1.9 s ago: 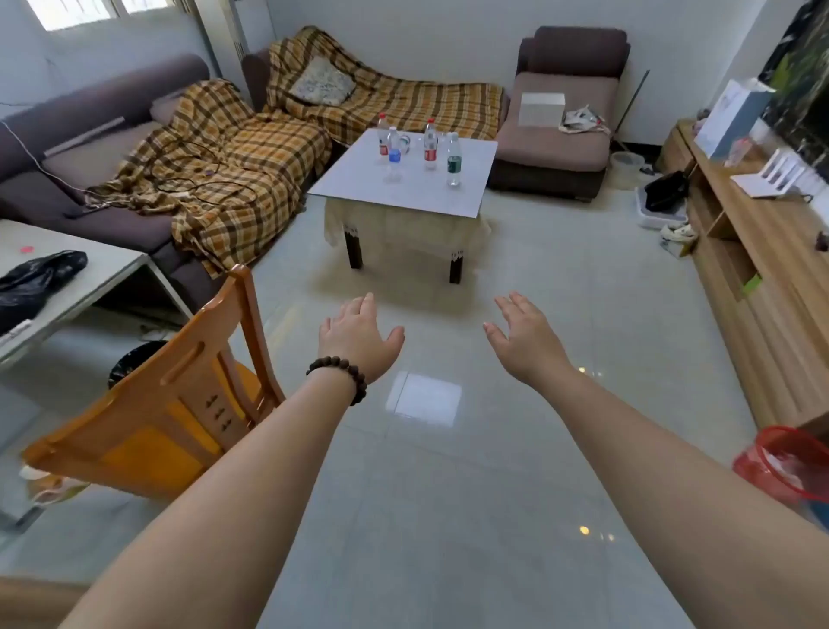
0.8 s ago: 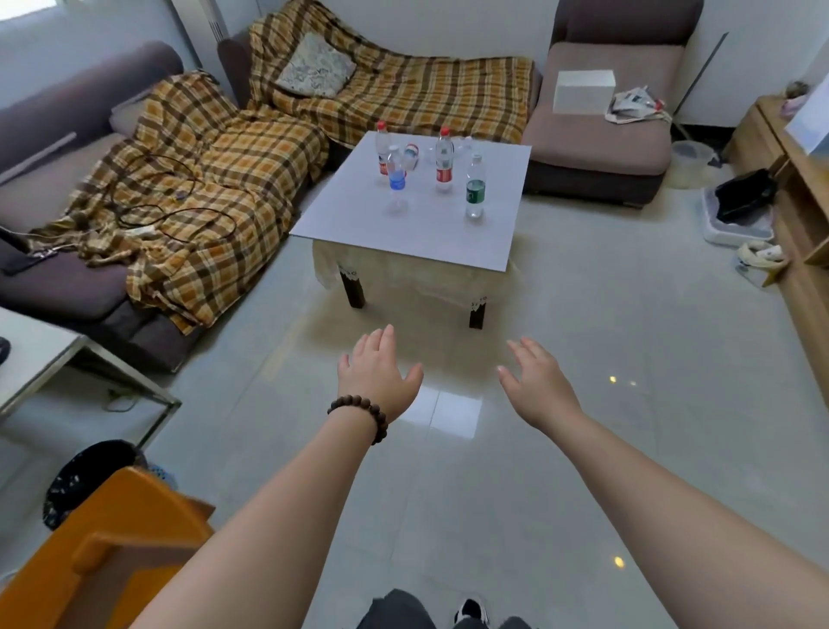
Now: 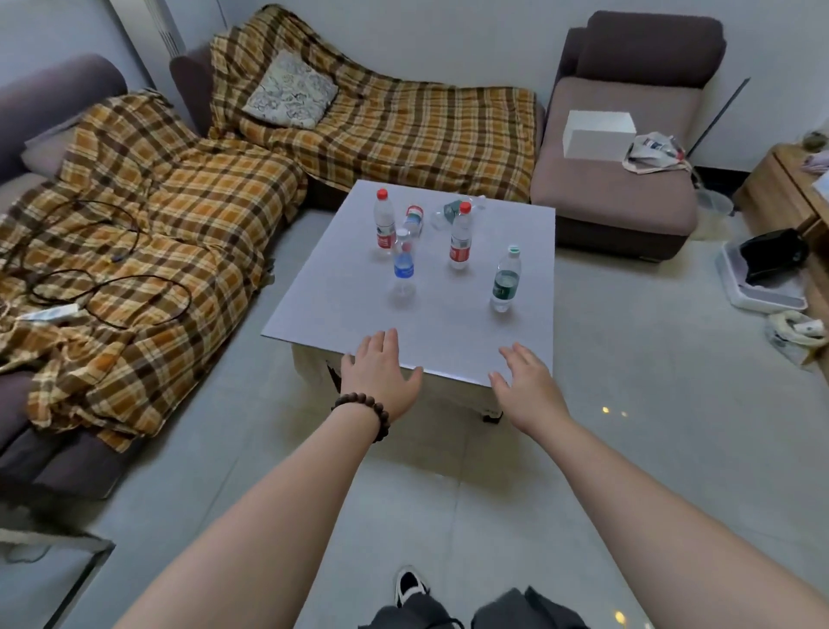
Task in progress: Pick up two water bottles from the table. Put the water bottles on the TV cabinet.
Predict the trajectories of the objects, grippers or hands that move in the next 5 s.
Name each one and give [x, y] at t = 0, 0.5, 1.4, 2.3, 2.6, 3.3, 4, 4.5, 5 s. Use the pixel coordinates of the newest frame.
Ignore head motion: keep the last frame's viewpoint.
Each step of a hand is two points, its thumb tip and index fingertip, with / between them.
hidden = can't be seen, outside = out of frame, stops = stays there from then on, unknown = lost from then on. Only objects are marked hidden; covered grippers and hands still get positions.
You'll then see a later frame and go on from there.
blue-label water bottle with white cap: [403, 265] [403, 265] [403, 265] [419, 247] [446, 221] [628, 285] outside outside outside
green-label water bottle with white cap: [505, 280] [505, 280] [505, 280] [507, 272] [521, 247] [669, 337] outside outside outside
left hand: [416, 362]/[390, 324] [418, 291]/[400, 268] [421, 239]/[405, 212] [431, 243]/[417, 228] [455, 221]/[447, 202] [634, 292]/[638, 273] outside outside outside
right hand: [494, 368]/[502, 345] [474, 301]/[483, 289] [495, 250]/[529, 239] [496, 263]/[517, 260] [507, 240]/[529, 237] [657, 320]/[707, 336] outside outside outside

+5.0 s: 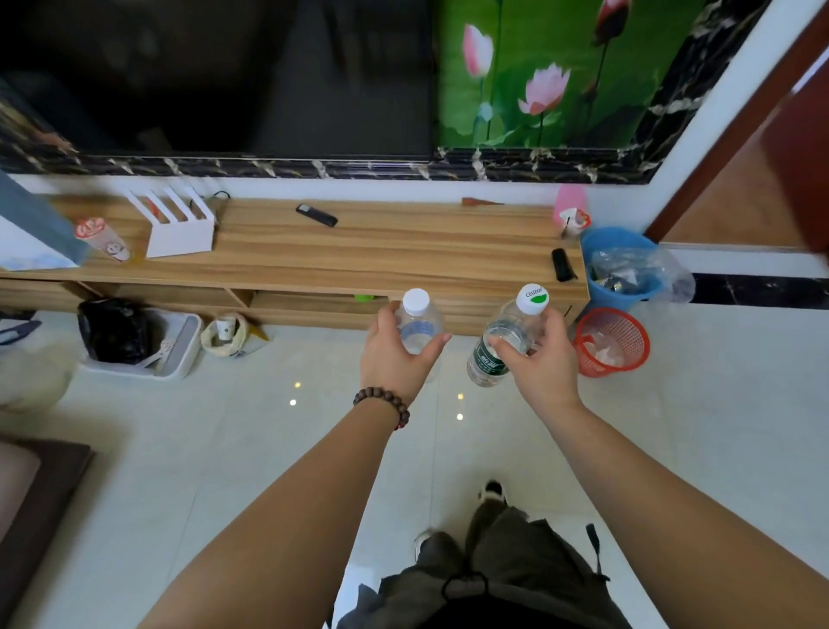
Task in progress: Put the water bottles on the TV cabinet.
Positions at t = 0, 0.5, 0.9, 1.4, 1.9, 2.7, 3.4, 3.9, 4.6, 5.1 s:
blue-label water bottle with white cap: [417, 326] [427, 176] [423, 144] [421, 192] [423, 201] [402, 195] stops
green-label water bottle with white cap: [504, 340] [496, 184] [484, 151] [456, 192] [447, 202] [427, 196] stops
left hand: [446, 332]/[404, 311] [450, 181]/[411, 173] [441, 154]/[410, 143] [433, 195]/[411, 183] [436, 212]/[411, 192] [413, 213]/[398, 207] [413, 216]/[386, 204] [396, 200]/[378, 185] [323, 200]/[289, 195] [244, 378]/[197, 404]
right hand: [489, 337]/[522, 311] [483, 193]/[505, 168] [475, 162]/[495, 142] [449, 198]/[464, 181] [438, 209]/[459, 187] [421, 217]/[433, 206] [419, 218]/[434, 203] [417, 197]/[427, 179] [343, 180]/[337, 165] [242, 337]/[215, 326]

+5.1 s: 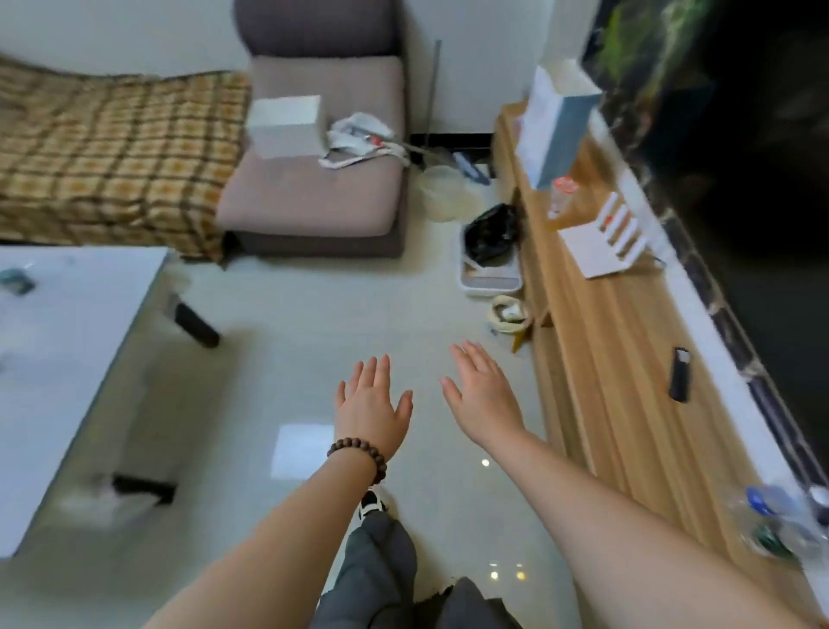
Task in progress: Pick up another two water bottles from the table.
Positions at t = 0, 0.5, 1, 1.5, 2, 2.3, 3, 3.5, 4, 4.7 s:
green-label water bottle with white cap: hidden [15, 280] [15, 280] [15, 280] [15, 280] [15, 280] [4, 287] [34, 294] [41, 298] [1, 291]
left hand: [406, 386]/[381, 351] [119, 427]/[75, 414] outside outside outside outside outside outside outside outside
right hand: [445, 372]/[455, 341] [161, 393]/[163, 360] outside outside outside outside outside [8, 257]/outside [13, 275]/[15, 267] outside

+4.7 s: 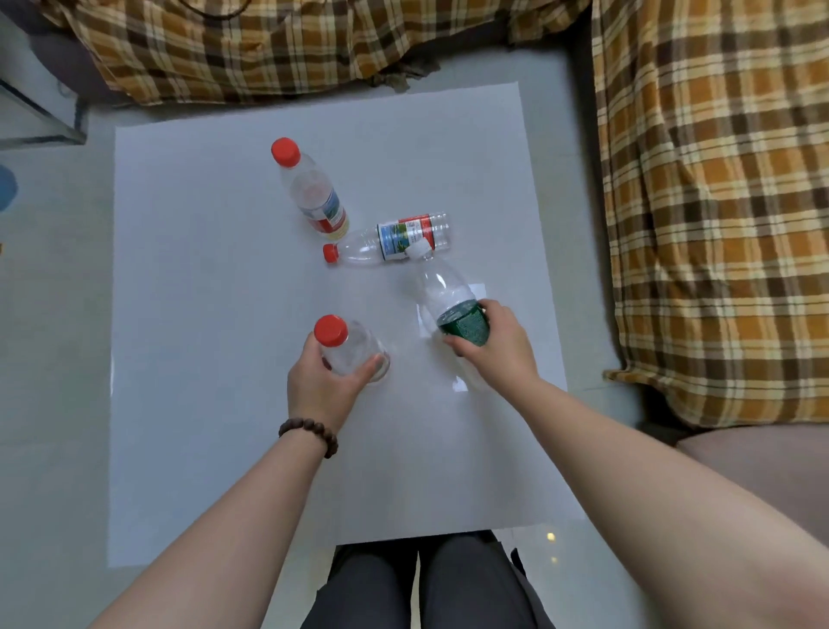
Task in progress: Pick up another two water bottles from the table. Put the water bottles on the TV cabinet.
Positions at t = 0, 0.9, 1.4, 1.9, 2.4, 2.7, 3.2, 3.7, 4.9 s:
red-label water bottle with red cap: [350, 349] outside outside hidden outside outside outside outside outside
green-label water bottle with white cap: [451, 303] outside outside outside outside outside outside outside outside
left hand: [380, 357]/[347, 335] outside outside unknown
right hand: [445, 338]/[471, 310] outside outside outside outside outside outside outside outside

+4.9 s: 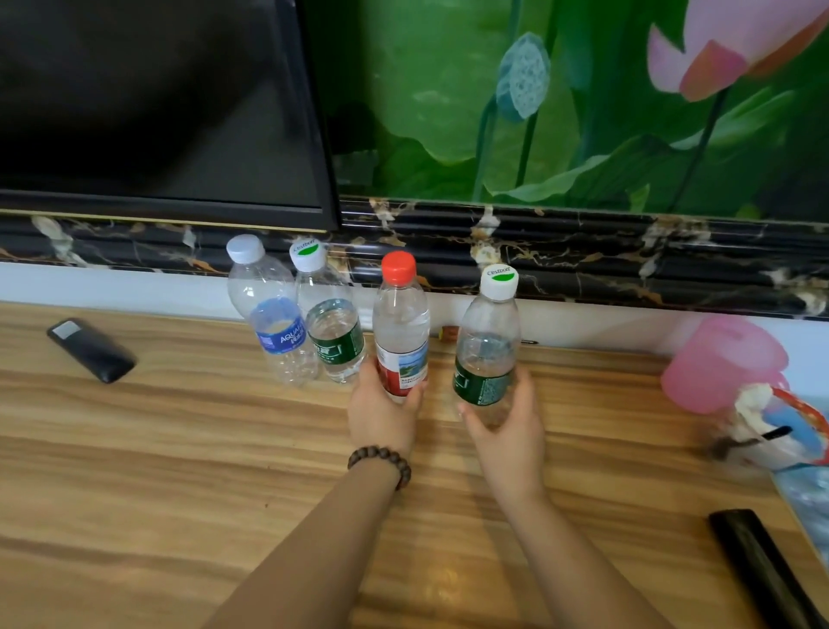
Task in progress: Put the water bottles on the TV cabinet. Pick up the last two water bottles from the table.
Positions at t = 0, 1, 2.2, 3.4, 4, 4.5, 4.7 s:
red-label water bottle with red cap: [402, 331] [387, 319] hidden hidden hidden hidden hidden
green-label water bottle with white cap: [487, 348] [442, 321] hidden hidden hidden hidden hidden
left hand: [425, 381]/[387, 360] [403, 371]/[371, 364] unknown
right hand: [457, 407]/[507, 361] [414, 376]/[461, 335] unknown

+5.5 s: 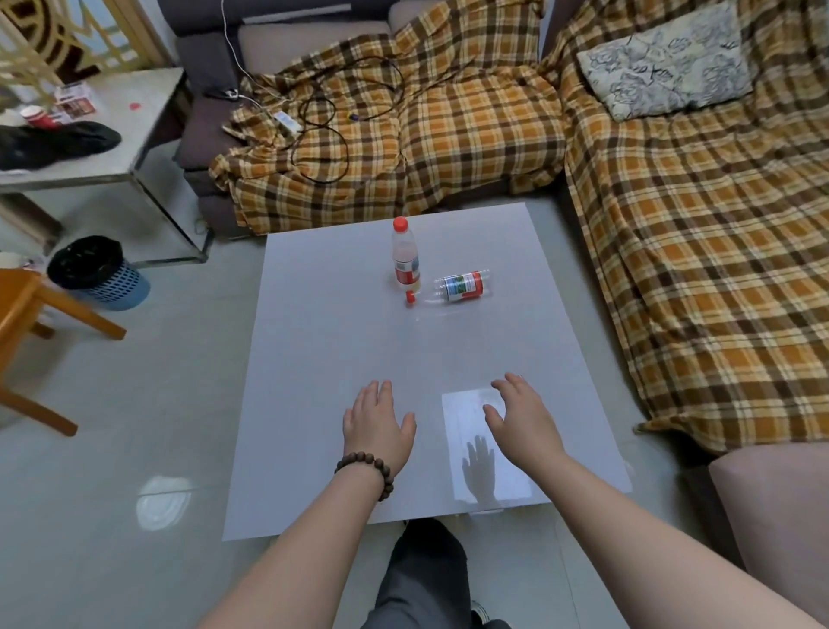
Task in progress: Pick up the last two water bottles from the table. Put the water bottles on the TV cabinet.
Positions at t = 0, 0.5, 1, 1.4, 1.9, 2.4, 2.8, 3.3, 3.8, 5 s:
red-label water bottle with red cap: [405, 255] [405, 255] [405, 255] [405, 255] [403, 252] [395, 256] [393, 271] [497, 320] [665, 623] hidden
red-label water bottle with red cap: [453, 288] [453, 288] [450, 287] [454, 305] [458, 313] [461, 321] [466, 296] [575, 341] outside hidden
left hand: [406, 405]/[382, 376] [388, 317]/[369, 300] [387, 278]/[364, 267] [391, 268]/[364, 252] [419, 260]/[394, 242] [410, 261]/[388, 251] [408, 277]/[383, 261] [511, 331]/[491, 302] outside/[663, 587] unknown
right hand: [490, 401]/[495, 376] [465, 321]/[470, 306] [450, 286]/[451, 269] [454, 292]/[450, 284] [462, 299]/[457, 290] [465, 310]/[463, 302] [461, 290]/[476, 279] [552, 340]/[584, 338] outside unknown

